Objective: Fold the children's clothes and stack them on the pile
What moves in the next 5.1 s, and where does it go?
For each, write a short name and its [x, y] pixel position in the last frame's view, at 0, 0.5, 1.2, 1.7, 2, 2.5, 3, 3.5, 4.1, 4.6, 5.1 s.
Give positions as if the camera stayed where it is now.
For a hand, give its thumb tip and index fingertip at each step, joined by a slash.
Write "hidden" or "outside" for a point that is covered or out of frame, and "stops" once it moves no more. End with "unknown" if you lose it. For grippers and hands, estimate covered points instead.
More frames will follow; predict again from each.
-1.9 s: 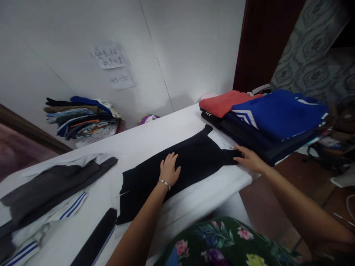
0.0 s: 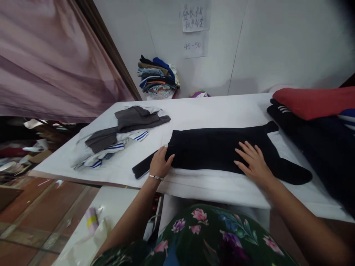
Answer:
white printed top and black pants set: [225, 151] [224, 151] [219, 153] [223, 153] [224, 152] [223, 153] [219, 151] [231, 143] [260, 151] [259, 148] [264, 151]
left hand: [173, 155]/[169, 147] [171, 171]/[176, 158] [159, 162]/[166, 151] [174, 142]/[167, 141] [175, 141]/[165, 136] [175, 139]/[173, 141] [174, 135]/[175, 136] [213, 114]/[209, 108] [288, 119]/[275, 109] [299, 129]/[279, 126] [256, 138]/[255, 130]
right hand: [237, 163]/[234, 150] [257, 179]/[250, 171] [247, 163]/[240, 156] [224, 152]/[224, 142] [224, 152]/[224, 142] [224, 152]/[224, 141] [218, 153]/[216, 142] [218, 153]/[216, 142] [290, 140]/[267, 133] [322, 143]/[286, 139] [311, 152]/[300, 141]

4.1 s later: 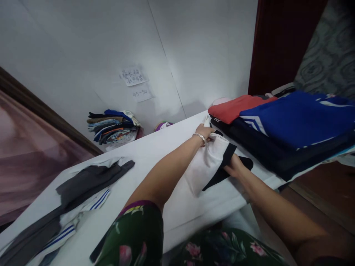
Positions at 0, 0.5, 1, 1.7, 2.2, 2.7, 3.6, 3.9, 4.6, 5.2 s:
white printed top and black pants set: [211, 163] [214, 158] [216, 160] [214, 160] [214, 160] [213, 160] [184, 177] [184, 177] [184, 177] [187, 178]
left hand: [215, 131]/[207, 126] [229, 133]/[220, 134] [206, 152]/[204, 145] [212, 156]/[204, 149] [212, 156]/[205, 149] [195, 157]/[192, 158] [170, 164]/[166, 157] [176, 163]/[171, 158] [173, 166]/[170, 161] [161, 184]/[164, 174]
right hand: [223, 145]/[210, 145] [241, 138]/[225, 144] [240, 147]/[232, 142] [218, 156]/[214, 140] [215, 152]/[217, 143] [225, 145]/[230, 139] [180, 163]/[181, 150] [182, 158]/[185, 152] [188, 164]/[189, 159] [214, 169]/[209, 160]

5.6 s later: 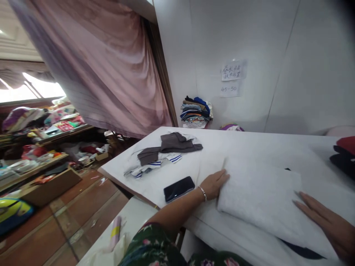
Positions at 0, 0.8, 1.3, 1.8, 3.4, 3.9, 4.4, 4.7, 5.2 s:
white printed top and black pants set: [263, 203] [272, 182] [262, 191] [256, 191] [259, 187] stops
left hand: [224, 189]/[230, 175] [231, 151]/[229, 158] [245, 167]/[237, 157] [249, 172]/[240, 163] unknown

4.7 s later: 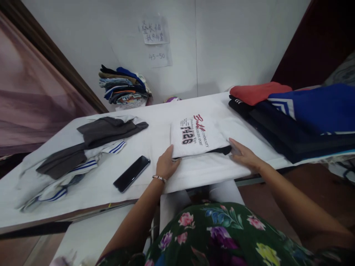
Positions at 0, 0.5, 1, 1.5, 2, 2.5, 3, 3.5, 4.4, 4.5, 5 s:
left hand: [179, 159]/[173, 145] [178, 157]/[174, 144] [173, 157]/[173, 146] [171, 159]/[176, 149] [173, 159]/[174, 147] [173, 121]/[174, 120] [174, 121]/[174, 124] [184, 118]/[181, 117] [190, 126]/[183, 126] stops
right hand: [231, 154]/[228, 138] [223, 146]/[222, 135] [224, 145]/[224, 144] [226, 144]/[218, 137] [227, 150]/[222, 136] [196, 132]/[196, 125] [197, 133]/[198, 127] [197, 133]/[198, 126] [194, 120]/[199, 122] [194, 119]/[200, 122] [201, 126]/[204, 122]

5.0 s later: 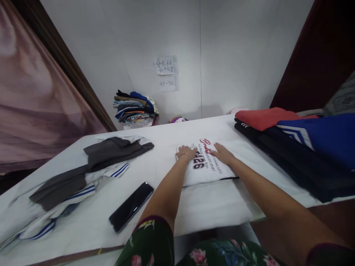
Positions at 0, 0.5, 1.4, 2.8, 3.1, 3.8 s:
left hand: [196, 148]/[190, 149] [200, 159]/[193, 151] [180, 168]/[183, 155] unknown
right hand: [209, 149]/[212, 145] [210, 150]/[213, 144] [232, 164]/[225, 152] [224, 142]/[221, 147] [231, 160]/[228, 157] [239, 165]/[239, 154]

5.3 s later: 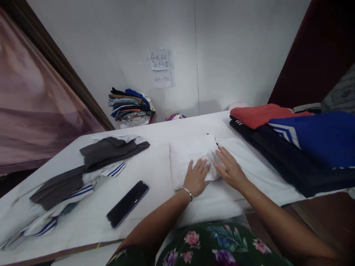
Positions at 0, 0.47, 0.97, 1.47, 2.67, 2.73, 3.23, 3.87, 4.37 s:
left hand: [211, 183]/[211, 166] [201, 166]/[196, 155] [199, 165]/[193, 154] [200, 160]/[194, 152] [178, 155]/[172, 153] [177, 156]/[171, 154] [187, 149]/[182, 146] [174, 156]/[171, 157] [174, 155]/[179, 158]
right hand: [217, 165]/[215, 153] [210, 150]/[213, 147] [213, 148]/[212, 146] [199, 144]/[201, 139] [213, 155]/[216, 147] [214, 157]/[217, 149] [195, 147]/[196, 143] [218, 152]/[220, 148] [214, 153]/[210, 150]

